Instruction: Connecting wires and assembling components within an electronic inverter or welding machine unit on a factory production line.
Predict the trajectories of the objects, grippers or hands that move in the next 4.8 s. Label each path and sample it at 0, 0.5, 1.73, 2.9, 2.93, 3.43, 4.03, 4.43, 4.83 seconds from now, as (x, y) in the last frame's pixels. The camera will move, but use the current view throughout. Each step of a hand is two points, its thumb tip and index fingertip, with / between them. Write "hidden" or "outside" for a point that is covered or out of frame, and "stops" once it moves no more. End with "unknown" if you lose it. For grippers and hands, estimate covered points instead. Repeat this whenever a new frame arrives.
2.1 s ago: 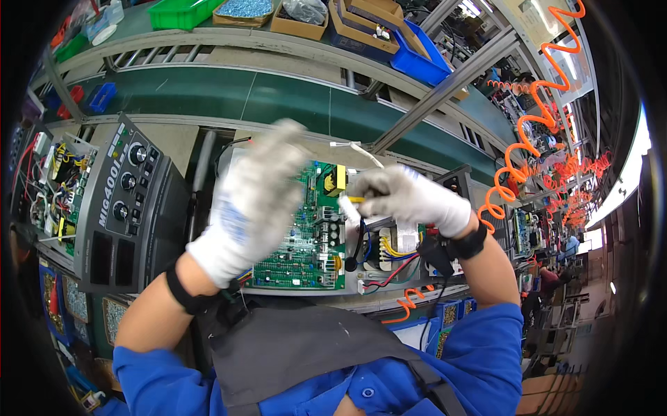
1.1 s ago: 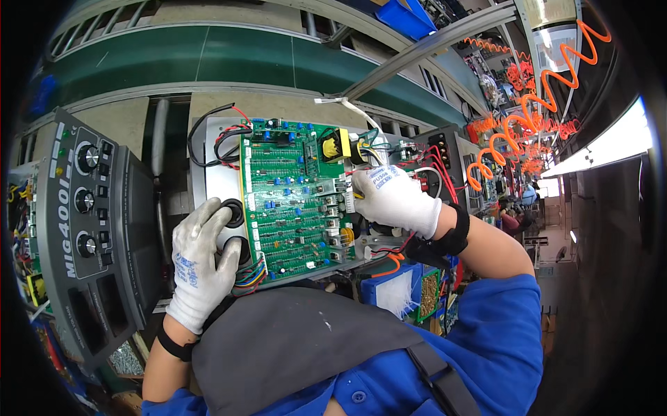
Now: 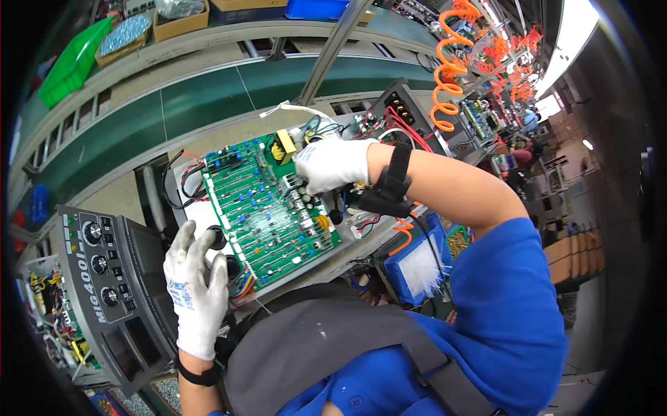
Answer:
blue and yellow wire harness: (368, 186) (368, 186) (374, 189) (374, 222) (369, 222) (348, 233) (329, 259) (313, 281) hidden
left hand: (225, 260)/(217, 233) (349, 247)/(344, 245) (401, 200)/(399, 189) (364, 237)/(363, 213) (358, 249)/(355, 225) (314, 257)/(307, 248) (327, 305)/(353, 296) (297, 286)/(325, 285) (286, 293)/(289, 283)
right hand: (311, 195)/(317, 181) (442, 169)/(432, 157) (364, 206)/(356, 191) (388, 244)/(365, 250) (380, 247)/(342, 247) (337, 234)/(312, 276) (340, 284)/(330, 285) (322, 268)/(306, 259) (307, 284)/(308, 285)

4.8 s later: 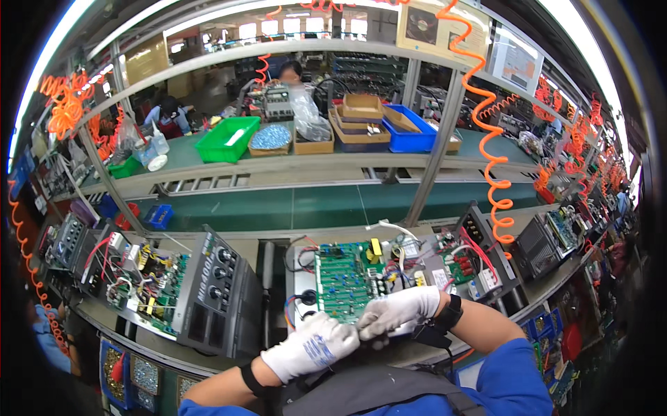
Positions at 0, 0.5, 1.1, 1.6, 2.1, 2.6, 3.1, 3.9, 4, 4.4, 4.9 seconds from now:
blue and yellow wire harness: hidden hidden hidden (432, 284) (434, 288) (433, 289) (423, 302) stops
red and green wires with white connector: (441, 297) (441, 297) hidden hidden hidden hidden (433, 299) (480, 276) (486, 278) (523, 245) (511, 245)
left hand: (342, 343)/(347, 337) (352, 328)/(352, 330) (363, 360)/(371, 318) (331, 348)/(333, 314) (328, 349)/(331, 318) (329, 346)/(332, 320) (398, 302)/(415, 285) (451, 286)/(453, 278) (453, 288)/(458, 280) (493, 262)/(486, 272) (487, 236)/(479, 241)
right hand: (359, 339)/(361, 345) (356, 330)/(352, 316) (396, 326)/(393, 323) (404, 309)/(409, 315) (401, 317)/(408, 315) (393, 312)/(399, 308) (411, 337)/(413, 330) (481, 307)/(479, 281) (485, 314)/(477, 291) (494, 253)/(498, 241) (498, 234)/(487, 233)

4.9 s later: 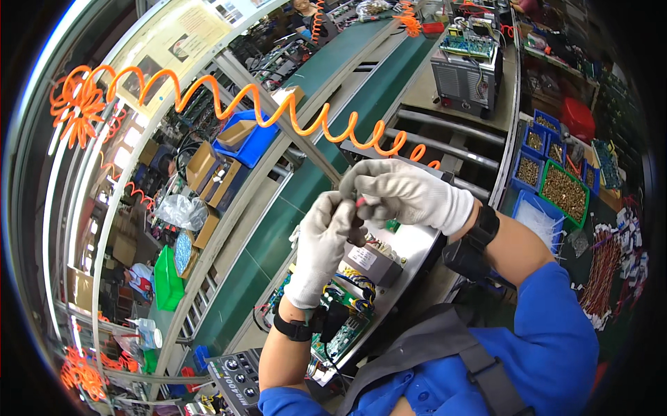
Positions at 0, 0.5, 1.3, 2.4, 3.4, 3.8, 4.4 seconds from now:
red and green wires with white connector: (360, 204) (374, 171) (345, 239) (349, 250) (373, 224) (370, 223) (364, 223)
left hand: (348, 195)/(354, 196) (367, 177)/(366, 182) (369, 213)/(356, 207) (367, 217)/(359, 211) (269, 261)/(268, 250) (261, 300)/(259, 291) (334, 211)/(339, 193)
right hand: (354, 183)/(346, 189) (371, 171)/(383, 180) (422, 169)/(419, 163) (428, 173)/(423, 168) (340, 199)/(325, 191) (308, 241)/(304, 235) (340, 210)/(335, 205)

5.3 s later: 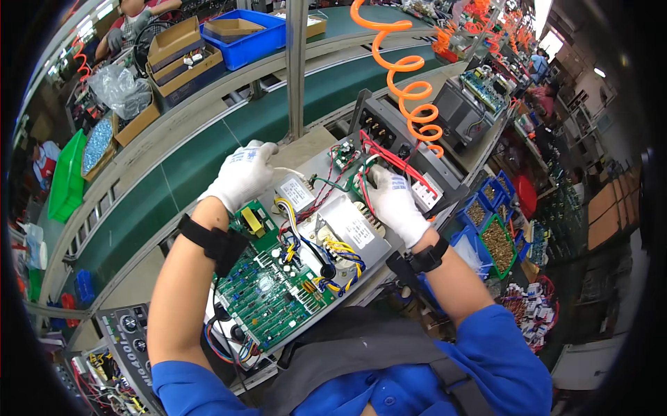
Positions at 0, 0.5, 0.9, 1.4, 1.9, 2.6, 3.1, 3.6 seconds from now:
red and green wires with white connector: (365, 193) (380, 201) (385, 201) (373, 203) (365, 196) stops
white sleeved cable with connector: (288, 171) (285, 159) (285, 152) (326, 138) (344, 136) (336, 153) (332, 155) (319, 152)
left hand: (268, 165)/(275, 151) (253, 143)/(255, 136) (272, 134)/(273, 126) (322, 140)/(330, 126) (341, 186)/(353, 166) (229, 340)/(205, 318) (230, 333)/(206, 314) (230, 327)/(207, 310)
right hand: (361, 183)/(366, 183) (368, 185)/(371, 184) (367, 187)/(374, 187) (362, 190)/(370, 189) (347, 133)/(337, 127) (360, 135)/(360, 129) (353, 140)/(357, 134) (341, 136)/(341, 131)

